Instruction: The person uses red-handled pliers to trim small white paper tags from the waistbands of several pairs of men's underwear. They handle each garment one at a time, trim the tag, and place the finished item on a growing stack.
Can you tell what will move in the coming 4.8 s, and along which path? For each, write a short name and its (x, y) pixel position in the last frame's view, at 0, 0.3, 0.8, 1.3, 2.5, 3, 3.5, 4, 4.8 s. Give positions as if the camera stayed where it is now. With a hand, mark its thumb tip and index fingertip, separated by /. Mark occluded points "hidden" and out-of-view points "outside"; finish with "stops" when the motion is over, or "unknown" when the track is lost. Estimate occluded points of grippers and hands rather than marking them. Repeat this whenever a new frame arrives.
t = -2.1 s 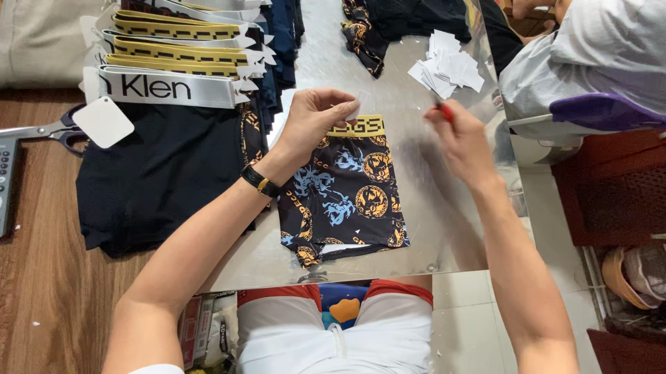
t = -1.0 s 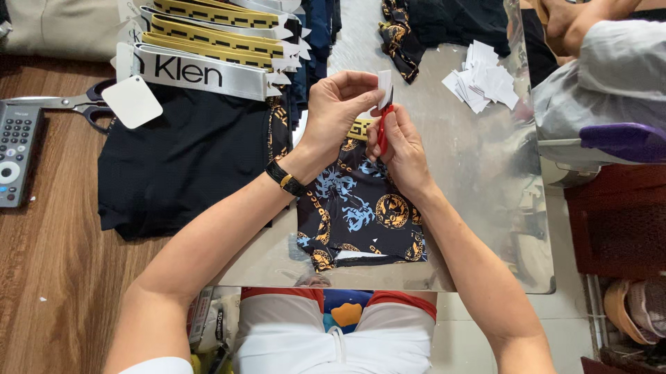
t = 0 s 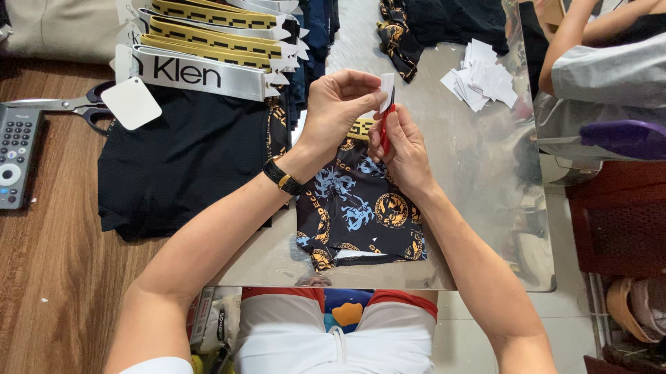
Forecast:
red-handled snips: (386, 126) (386, 127) (390, 128) (433, 106) (392, 130) (395, 126) (399, 131) (399, 132) (425, 119)
small folded white paper tag: (386, 89) (386, 93) (388, 97) (381, 97) (377, 94) (379, 95) (380, 96) (379, 103) (358, 108)
left hand: (382, 95)/(379, 85) (381, 97)/(380, 88) (382, 102)/(382, 93) (378, 100)/(379, 94) (377, 98)/(376, 103) (378, 98)/(377, 105) (377, 99)/(377, 106) (378, 109)/(376, 113) (361, 110)/(359, 115)
right hand: (396, 112)/(378, 117) (396, 113)/(378, 117) (399, 112)/(379, 116) (448, 90)/(418, 89) (405, 115)/(379, 123) (404, 115)/(383, 128) (404, 117)/(387, 135) (402, 119)/(387, 139) (438, 89)/(412, 105)

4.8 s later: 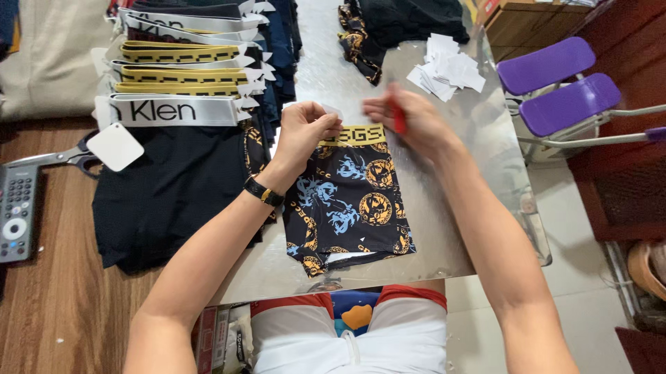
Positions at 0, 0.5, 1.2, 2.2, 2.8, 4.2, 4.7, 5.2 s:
red-handled snips: (398, 112) (378, 144) (460, 145) (370, 133) (358, 128) (371, 135) stops
small folded white paper tag: (332, 112) (334, 111) (368, 119) (346, 107) (349, 94) (354, 104) (354, 101) (354, 96)
left hand: (335, 113)/(334, 119) (336, 110)/(334, 118) (356, 128)/(366, 115) (333, 104)/(338, 103) (340, 102)/(346, 103) (343, 108)/(347, 112) (342, 105)/(345, 109) (343, 106)/(350, 106)
right hand: (403, 81)/(382, 101) (356, 153)/(364, 140) (438, 139)/(423, 151) (375, 116)/(350, 129) (364, 121)/(348, 137) (370, 121)/(363, 144) (369, 122)/(363, 145) (371, 116)/(358, 135)

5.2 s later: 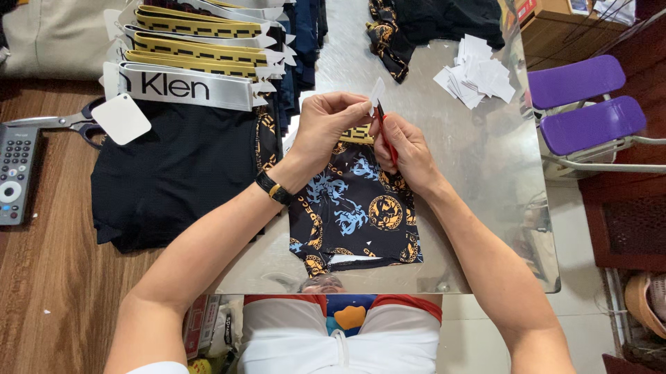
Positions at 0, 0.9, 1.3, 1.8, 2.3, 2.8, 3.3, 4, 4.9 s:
red-handled snips: (386, 135) (390, 136) (389, 139) (392, 134) (396, 125) (392, 122) (391, 136) (390, 134) (394, 142)
small folded white paper tag: (377, 95) (371, 99) (374, 104) (370, 100) (371, 96) (375, 100) (372, 96) (373, 100) (368, 108)
left hand: (364, 103)/(370, 104) (361, 102)/(360, 108) (364, 107)/(363, 111) (360, 102)/(361, 109) (362, 101)/(366, 105) (368, 109)/(369, 108) (364, 106)/(364, 111) (364, 110)/(367, 111) (357, 106)/(356, 115)
right hand: (392, 117)/(375, 136) (395, 119)/(380, 143) (391, 121)/(382, 146) (398, 119)/(382, 143) (385, 124)/(389, 120) (381, 123)/(387, 121) (398, 114)/(376, 136) (395, 116)/(377, 138) (394, 122)/(382, 147)

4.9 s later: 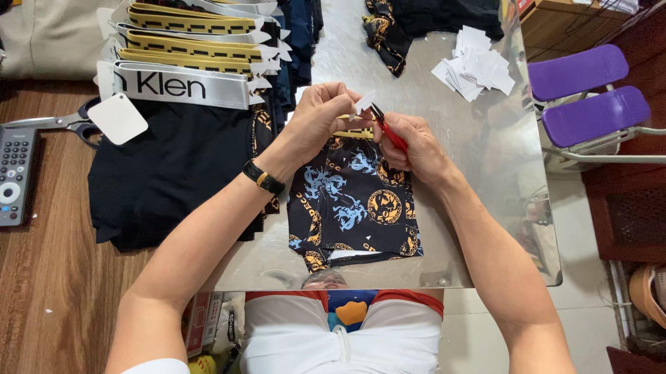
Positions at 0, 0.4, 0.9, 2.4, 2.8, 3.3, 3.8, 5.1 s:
red-handled snips: (390, 132) (390, 134) (393, 132) (456, 115) stops
small folded white paper tag: (365, 102) (365, 107) (366, 103) (374, 111) (378, 114) (381, 120) (414, 116) (392, 133)
left hand: (354, 100)/(353, 109) (355, 103)/(350, 112) (355, 103)/(351, 110) (371, 107)/(376, 105) (379, 119)/(373, 120) (373, 122)/(375, 119) (373, 133)/(368, 114) (361, 147)/(368, 125)
right hand: (392, 115)/(380, 141) (389, 118)/(382, 144) (395, 116)/(388, 142) (494, 79)/(490, 67) (419, 106)/(413, 100) (389, 118)/(384, 112) (421, 118)/(418, 116) (391, 134)/(399, 121)

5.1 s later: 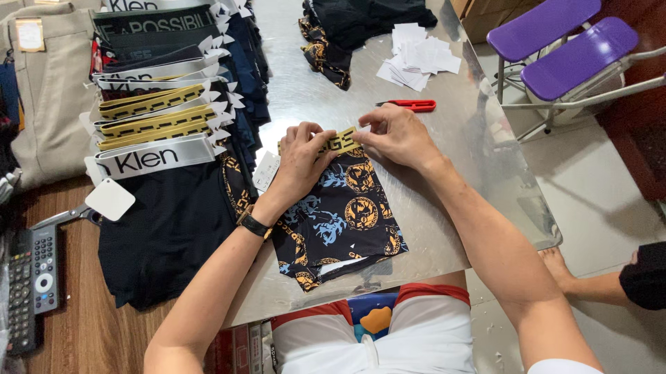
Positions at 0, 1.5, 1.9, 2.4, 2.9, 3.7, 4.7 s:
dragon-print boxers with gold waistband: (337, 208) (177, 211) (175, 222) stops
black boxers with gray waistband: (373, 17) (373, 17) (373, 17) outside outside (285, 171) (318, 215)
small folded white paper tag: (360, 134) hidden hidden (216, 143) stops
left hand: (335, 155)/(335, 134) (126, 158)/(104, 143) (264, 191)/(249, 161) (313, 199)/(292, 167) (313, 202)/(294, 170) (256, 194)/(240, 160) (283, 163)/(269, 139)
right hand: (356, 135)/(362, 121) (197, 132)/(201, 112) outside outside outside (399, 28)/outside (384, 57)/(375, 32)

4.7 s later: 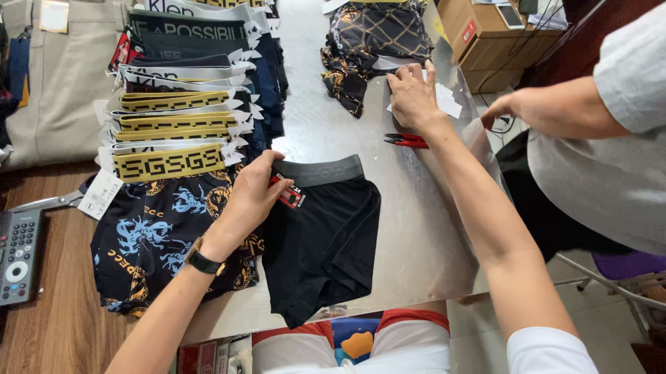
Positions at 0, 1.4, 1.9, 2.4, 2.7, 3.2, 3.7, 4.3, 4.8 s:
black boxers with gray waistband: (321, 234) (317, 227) (319, 223) (333, 229) stops
white rectangular paper slip: hidden (386, 122) (386, 122) (386, 122) (386, 122) (386, 122) (370, 116) (361, 165) (345, 151)
left hand: (291, 180)/(280, 156) (289, 174)/(281, 150) (299, 171)/(291, 144) (363, 238)/(362, 189) (361, 240)/(360, 192) (363, 238)/(361, 191) (364, 237)/(361, 189) (349, 168)/(348, 168) (339, 158)/(330, 136)
right hand: (391, 97)/(385, 75) (479, 250)/(475, 255) (377, 268)/(381, 251) (397, 132)/(397, 124) (380, 112)/(388, 110) (427, 104)/(443, 87) (363, 112)/(368, 109) (376, 146)/(355, 149) (356, 153)/(357, 134)

